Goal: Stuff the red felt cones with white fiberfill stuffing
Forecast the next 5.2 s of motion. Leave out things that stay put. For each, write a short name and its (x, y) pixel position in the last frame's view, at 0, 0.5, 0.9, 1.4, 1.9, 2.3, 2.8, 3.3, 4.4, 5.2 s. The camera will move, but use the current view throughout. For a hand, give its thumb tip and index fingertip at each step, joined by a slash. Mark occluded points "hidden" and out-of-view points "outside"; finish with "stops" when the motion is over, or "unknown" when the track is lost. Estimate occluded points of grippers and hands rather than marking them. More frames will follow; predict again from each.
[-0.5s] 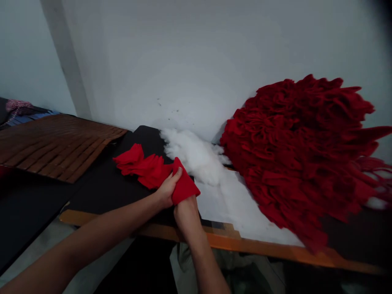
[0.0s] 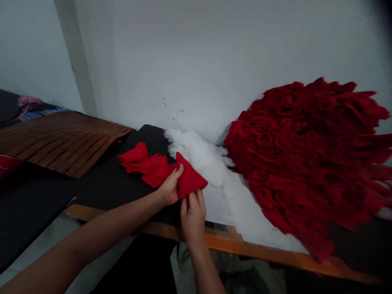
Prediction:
red felt cone: (189, 179) (190, 183) (182, 173) (210, 170) (212, 170) (225, 183) (198, 177) (209, 181) (202, 183) (204, 183)
tuft of white fiberfill: hidden hidden hidden hidden (265, 217) (235, 202) (201, 185) (209, 185) (199, 187) (197, 196)
left hand: (183, 166)/(190, 168) (183, 167)/(191, 172) (177, 160)/(182, 162) (211, 163)/(212, 165) (211, 162)/(213, 165) (220, 172)/(226, 176) (195, 168)/(201, 170) (206, 186)/(206, 175) (195, 188)/(196, 180) (192, 185)/(195, 180)
right hand: (189, 196)/(184, 183) (189, 191)/(200, 180) (208, 178)/(217, 168) (208, 184)/(202, 180) (264, 215)/(262, 212) (221, 197)/(216, 184) (209, 195)/(216, 181) (212, 187)/(216, 177) (208, 194)/(212, 186) (209, 191)/(211, 187)

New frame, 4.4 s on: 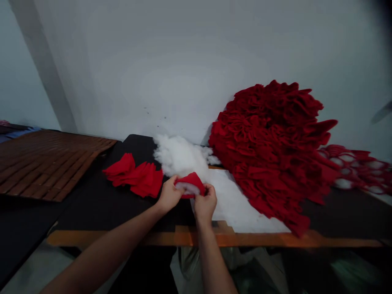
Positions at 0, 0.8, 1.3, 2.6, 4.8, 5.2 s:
red felt cone: (190, 185) (191, 185) (187, 188) (179, 187) (178, 187) (175, 191)
tuft of white fiberfill: (188, 189) (186, 198) (184, 200) hidden hidden hidden
left hand: (184, 191)/(184, 182) (180, 188)/(183, 183) (181, 188)/(182, 181) (176, 172)/(183, 174) (175, 172)/(178, 170) (172, 169)/(179, 172)
right hand: (197, 195)/(199, 186) (198, 191)/(198, 187) (195, 192)/(195, 187) (181, 205)/(179, 189) (174, 183)/(172, 167) (169, 183)/(173, 177)

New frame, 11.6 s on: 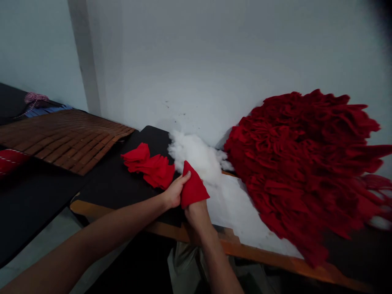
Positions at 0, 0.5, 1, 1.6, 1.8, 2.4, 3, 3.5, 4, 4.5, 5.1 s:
red felt cone: (192, 187) (189, 178) (188, 178) (188, 177) (194, 176) (203, 173) (210, 179) (197, 179) (195, 178) (195, 178) (196, 181)
left hand: (192, 172)/(197, 176) (191, 172)/(195, 175) (185, 167)/(196, 176) (184, 164)/(195, 171) (193, 161)/(203, 169) (203, 163)/(206, 168) (211, 171)/(221, 178) (196, 169)/(203, 174) (192, 170)/(202, 174) (191, 169)/(202, 174) (199, 179)/(199, 170)

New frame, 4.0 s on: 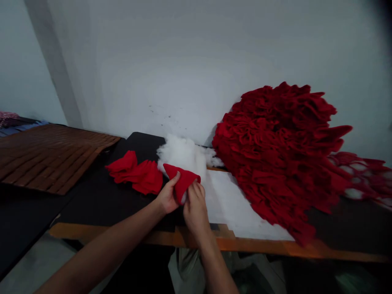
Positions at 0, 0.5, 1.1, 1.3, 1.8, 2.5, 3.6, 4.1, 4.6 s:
red felt cone: (183, 180) (182, 180) (184, 183) (186, 184) (187, 186) (186, 184) (266, 271) hidden hidden
red felt cone: hidden hidden hidden hidden hidden hidden hidden (160, 188) (152, 179)
left hand: (179, 172)/(189, 175) (178, 171)/(189, 175) (186, 180)/(187, 172) (189, 185)/(188, 173) (193, 192)/(195, 182) (189, 185)/(189, 180) (277, 288)/(284, 287) outside (154, 192)/(159, 187)
right hand: (190, 197)/(183, 180) (197, 196)/(190, 185) (202, 193)/(203, 182) (195, 193)/(206, 179) (183, 197)/(184, 182) (195, 196)/(196, 185) outside unknown

